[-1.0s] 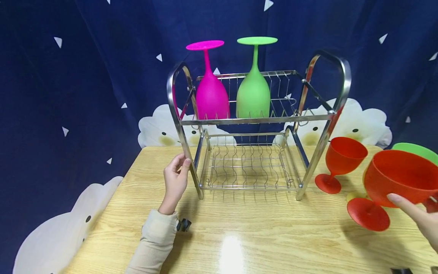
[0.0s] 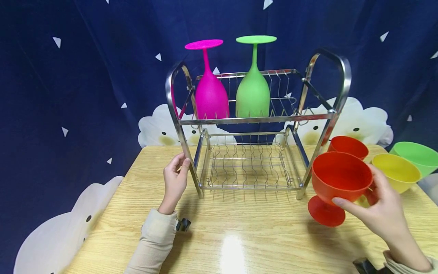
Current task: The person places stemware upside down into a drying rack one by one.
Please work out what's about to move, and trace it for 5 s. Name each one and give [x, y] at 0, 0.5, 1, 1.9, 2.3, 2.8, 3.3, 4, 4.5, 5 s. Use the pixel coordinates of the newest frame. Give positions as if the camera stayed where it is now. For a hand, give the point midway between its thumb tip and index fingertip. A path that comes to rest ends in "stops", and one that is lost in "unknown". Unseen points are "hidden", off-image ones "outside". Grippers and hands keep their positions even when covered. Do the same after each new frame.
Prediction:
tall red plastic wine glass: [338, 186] [311, 189] [291, 191] [274, 192] [271, 198] [272, 196] [271, 194] [262, 183] [266, 180] [275, 178]
left hand: [191, 156] [191, 156] [187, 159] [247, 174] [259, 189] [257, 189] [248, 187] [233, 179] [238, 181] [247, 183]
right hand: [345, 180] [316, 182] [292, 182] [267, 190] [261, 196] [260, 195] [282, 181] [314, 173] [291, 176] unknown

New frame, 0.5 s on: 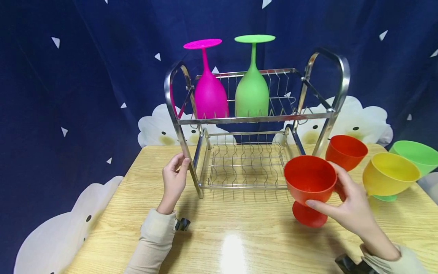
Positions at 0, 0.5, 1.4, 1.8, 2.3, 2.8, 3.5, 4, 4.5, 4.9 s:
tall red plastic wine glass: [310, 189] [290, 190] [273, 191] [270, 197] [271, 196] [270, 193] [261, 182] [265, 179] [274, 178] [276, 176]
left hand: [190, 156] [186, 159] [246, 174] [258, 188] [256, 189] [248, 186] [232, 178] [237, 180] [246, 183] [247, 182]
right hand: [315, 182] [291, 182] [267, 190] [260, 196] [259, 194] [281, 181] [313, 172] [290, 176] unknown

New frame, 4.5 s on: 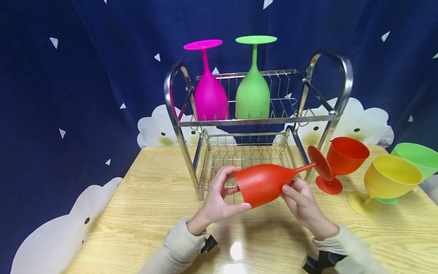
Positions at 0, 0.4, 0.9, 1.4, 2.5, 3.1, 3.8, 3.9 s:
tall red plastic wine glass: [275, 180] [277, 178] [285, 178] [304, 173] hidden [363, 92] [331, 50] [328, 51]
left hand: [247, 185] [248, 184] [235, 181] [212, 173] [190, 154] stops

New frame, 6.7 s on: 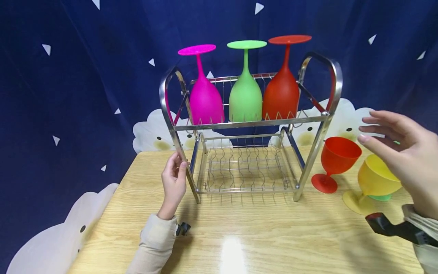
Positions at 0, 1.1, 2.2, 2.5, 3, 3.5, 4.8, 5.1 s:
yellow plastic goblet: [374, 183] [374, 183] [374, 183] [379, 182] [382, 183] [385, 182] [347, 188] [327, 193]
right hand: [365, 127] [413, 169] [380, 182] [383, 181] [386, 181] [387, 180] [351, 183] [331, 188]

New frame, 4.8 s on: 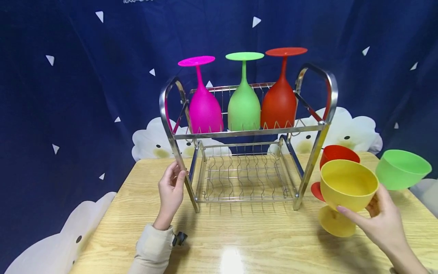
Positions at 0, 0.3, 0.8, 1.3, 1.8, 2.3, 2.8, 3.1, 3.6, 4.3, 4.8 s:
yellow plastic goblet: [346, 196] [325, 202] [300, 205] [278, 213] [272, 216] [271, 214] [265, 202] [264, 197] [269, 198] [274, 200] [274, 197]
left hand: [185, 166] [184, 169] [212, 185] [249, 203] [259, 210] [252, 208] [237, 201] [237, 199] [242, 203] [217, 190] [180, 170]
right hand: [350, 191] [330, 196] [300, 205] [273, 214] [267, 217] [276, 209] [311, 195] [293, 197] [285, 191] [288, 190] [283, 187]

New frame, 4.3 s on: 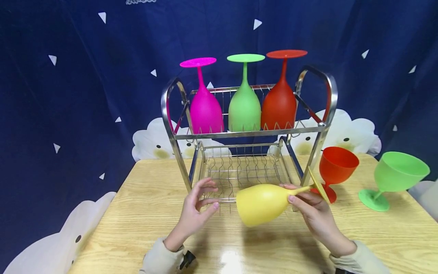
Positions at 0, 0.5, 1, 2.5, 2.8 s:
yellow plastic goblet: [274, 201] [274, 197] [259, 183] [213, 174] [214, 174]
left hand: [218, 191] [181, 170] [187, 168] stops
right hand: [288, 191] [283, 188] [264, 174] [213, 166] [213, 169]

